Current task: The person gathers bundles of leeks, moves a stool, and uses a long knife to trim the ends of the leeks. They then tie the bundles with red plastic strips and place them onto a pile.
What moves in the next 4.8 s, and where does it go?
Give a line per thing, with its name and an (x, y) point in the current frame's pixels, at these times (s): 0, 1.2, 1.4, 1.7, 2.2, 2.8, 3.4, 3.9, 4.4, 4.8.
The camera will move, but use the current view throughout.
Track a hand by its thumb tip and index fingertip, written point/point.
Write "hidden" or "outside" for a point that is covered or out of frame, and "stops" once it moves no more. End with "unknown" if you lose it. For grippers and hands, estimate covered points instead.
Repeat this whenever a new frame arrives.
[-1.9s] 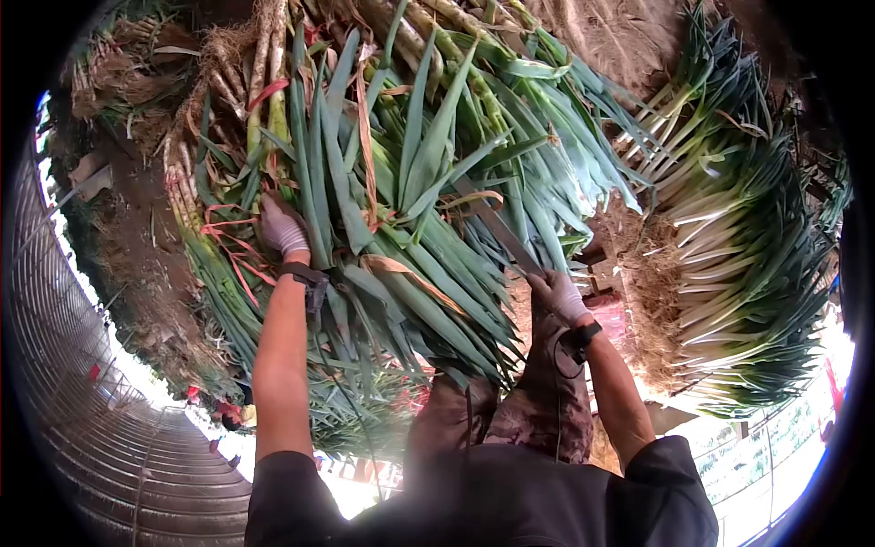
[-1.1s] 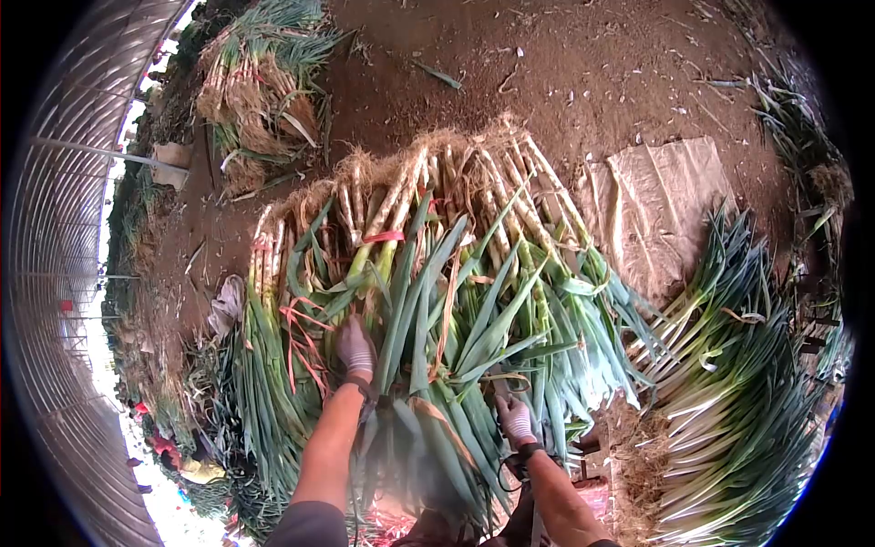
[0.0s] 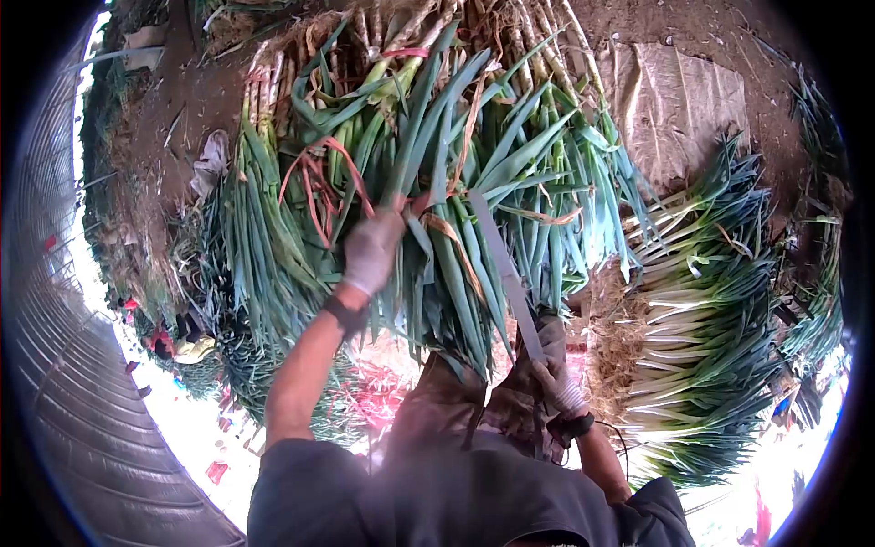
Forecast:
long knife: (513, 290) (546, 279) (523, 194) (431, 182) (438, 168) (420, 130) (577, 199) (465, 105) (516, 153) (531, 188)
bunch of red plastic strips: (325, 185) (329, 195) (333, 243) (236, 256) (367, 147) (372, 148) (374, 143) (364, 143) (315, 165) (204, 225)
left hand: (399, 227)/(397, 226) (384, 268)/(382, 264) (367, 352)/(367, 352) (180, 255)/(198, 264) (375, 54)/(376, 58) (372, 64)/(376, 62) (367, 89)/(363, 87) (341, 104)/(336, 106) (286, 137)/(293, 136) (143, 222)/(155, 215)
right hand: (534, 366)/(530, 367) (557, 325)/(554, 337) (528, 276)/(525, 293) (444, 238)/(446, 253) (445, 228)/(447, 241) (426, 176)/(426, 197) (557, 268)/(551, 283) (462, 112)/(466, 132) (525, 210)/(527, 226) (535, 253)/(533, 267)

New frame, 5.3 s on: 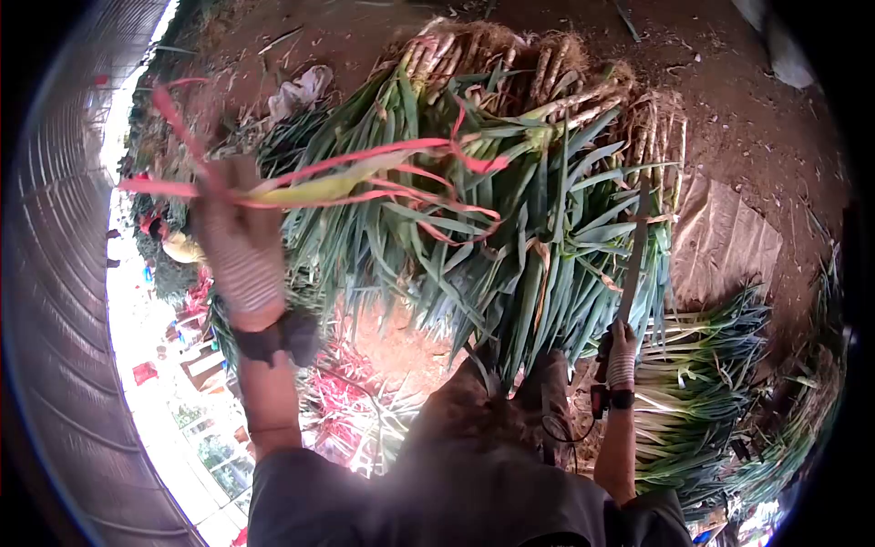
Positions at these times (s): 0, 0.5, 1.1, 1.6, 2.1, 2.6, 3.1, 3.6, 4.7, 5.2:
long knife: (634, 267) (621, 283) (586, 284) (568, 279) (566, 296) (571, 298) (577, 291) (561, 295) (569, 300) (576, 302)
bunch of red plastic strips: (321, 181) (282, 278) (297, 195) (313, 211) (385, 211) (414, 215) (334, 262) (409, 235) (394, 252) (410, 249)
left hand: (210, 175)/(246, 163) (141, 292)/(140, 284) (265, 147)/(278, 143) (271, 176)/(280, 150) (359, 196)/(358, 193) (426, 198)/(425, 189) (266, 156)/(269, 170) (477, 250)/(458, 246) (402, 270)/(401, 273) (448, 274)/(441, 282)
right hand: (617, 319)/(611, 329) (613, 336)/(606, 347) (570, 335)/(567, 347) (557, 328)/(552, 338) (555, 340)/(551, 352) (558, 344)/(553, 356) (562, 338)/(560, 348) (548, 350)/(544, 358) (556, 348)/(552, 357) (562, 350)/(558, 360)

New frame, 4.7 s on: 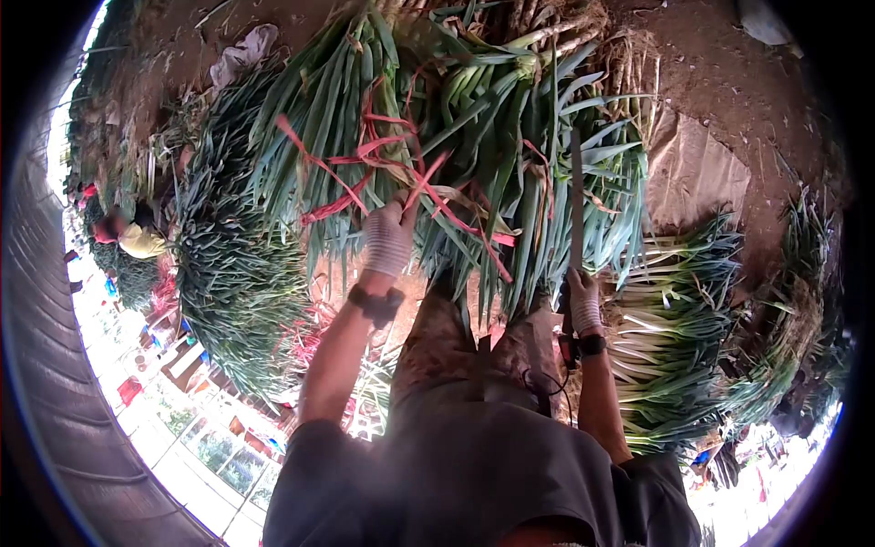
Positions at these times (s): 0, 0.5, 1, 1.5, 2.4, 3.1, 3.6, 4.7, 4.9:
long knife: (577, 219) (584, 220) (587, 213) (592, 225) (587, 203) (499, 186) (478, 189) (504, 137) (498, 121)
bunch of red plastic strips: (399, 181) (412, 178) (438, 166) (462, 150) (281, 234) (255, 365) (282, 355) hidden hidden
left hand: (411, 199)/(408, 203) (458, 200)/(448, 209) (446, 203)/(440, 204) (483, 168)/(469, 162) (252, 253)/(253, 252) (251, 374)/(255, 376) (280, 365)/(281, 364) (257, 173)/(250, 155) (431, 120)/(428, 95)
right hand: (570, 267)/(567, 277) (577, 269)/(573, 280) (580, 265)/(574, 274) (583, 271)/(578, 282) (582, 259)/(577, 266) (500, 225)/(505, 240) (486, 230)/(493, 249) (491, 217)/(492, 222) (494, 189)/(494, 195)

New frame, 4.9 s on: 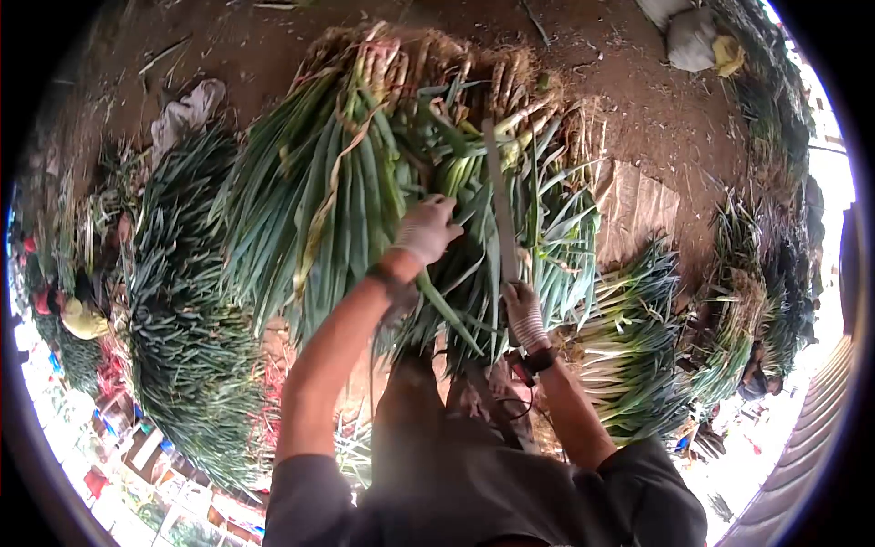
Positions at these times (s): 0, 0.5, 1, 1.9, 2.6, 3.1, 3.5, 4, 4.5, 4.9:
long knife: (503, 219) (557, 235) (500, 187) (476, 142) (461, 298) (442, 317) (439, 288) (489, 262) (470, 288) (453, 277)
bundle of untrimmed leeks: (479, 219) (495, 211) (512, 210) (515, 201) (510, 213) stops
bundle of untrimmed leeks: (335, 178) (335, 178) (335, 178) (324, 166) (320, 182) (319, 182) (318, 183) (321, 182) (319, 186) (321, 179)
left hand: (460, 229)/(453, 202) (497, 206)/(486, 177) (517, 270)/(518, 254) (391, 223)/(361, 171) (387, 220)/(362, 170) unknown
right hand: (506, 283)/(503, 287) (555, 299)/(551, 306) (508, 228)/(503, 237) (474, 152)/(474, 165) (472, 351)/(468, 361) (444, 359)/(441, 373) (426, 324)/(425, 328) (498, 290)/(495, 304) (475, 355)/(473, 362) (463, 340)/(461, 351)

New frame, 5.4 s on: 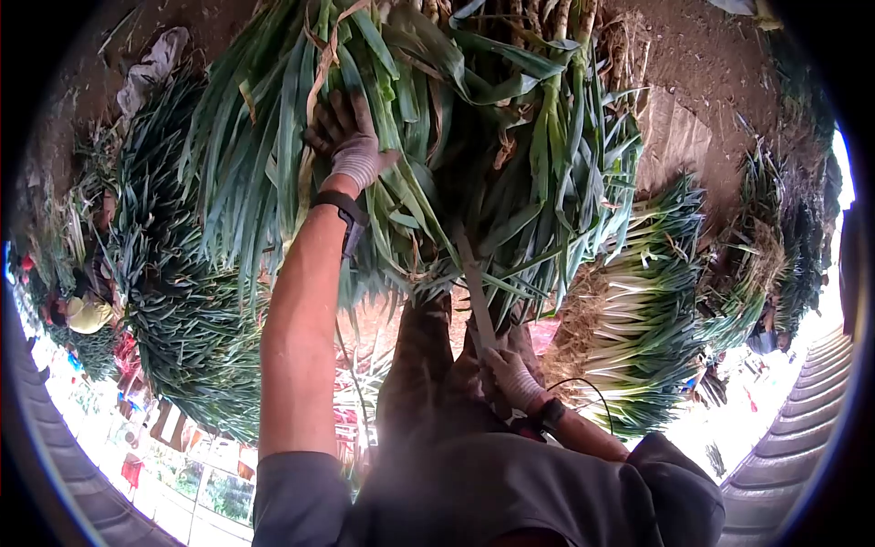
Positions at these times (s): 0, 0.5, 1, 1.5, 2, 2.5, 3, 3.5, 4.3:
long knife: (477, 298) (493, 287) (509, 276) (524, 266) (488, 118) (448, 33) (573, 92) (480, 154) (415, 226)
bundle of untrimmed leeks: (298, 109) (317, 80) (327, 66) (332, 83) (303, 82) (302, 76) (304, 81) (291, 94) (258, 118)
left hand: (393, 153)/(354, 89) (378, 154)/(347, 101) (384, 156)/(354, 93) (397, 157)/(368, 101) (397, 155)/(350, 92) (396, 156)/(350, 92) (398, 158)/(351, 97) (372, 152)/(343, 87) (292, 171)/(286, 119)
right hand: (486, 348)/(480, 360) (461, 303)/(465, 299) (504, 326)/(503, 327) (526, 333)/(516, 337) (490, 194)/(485, 204) (445, 59)/(442, 71) (543, 169)/(533, 173) (503, 244)/(501, 253) (432, 287)/(436, 300)

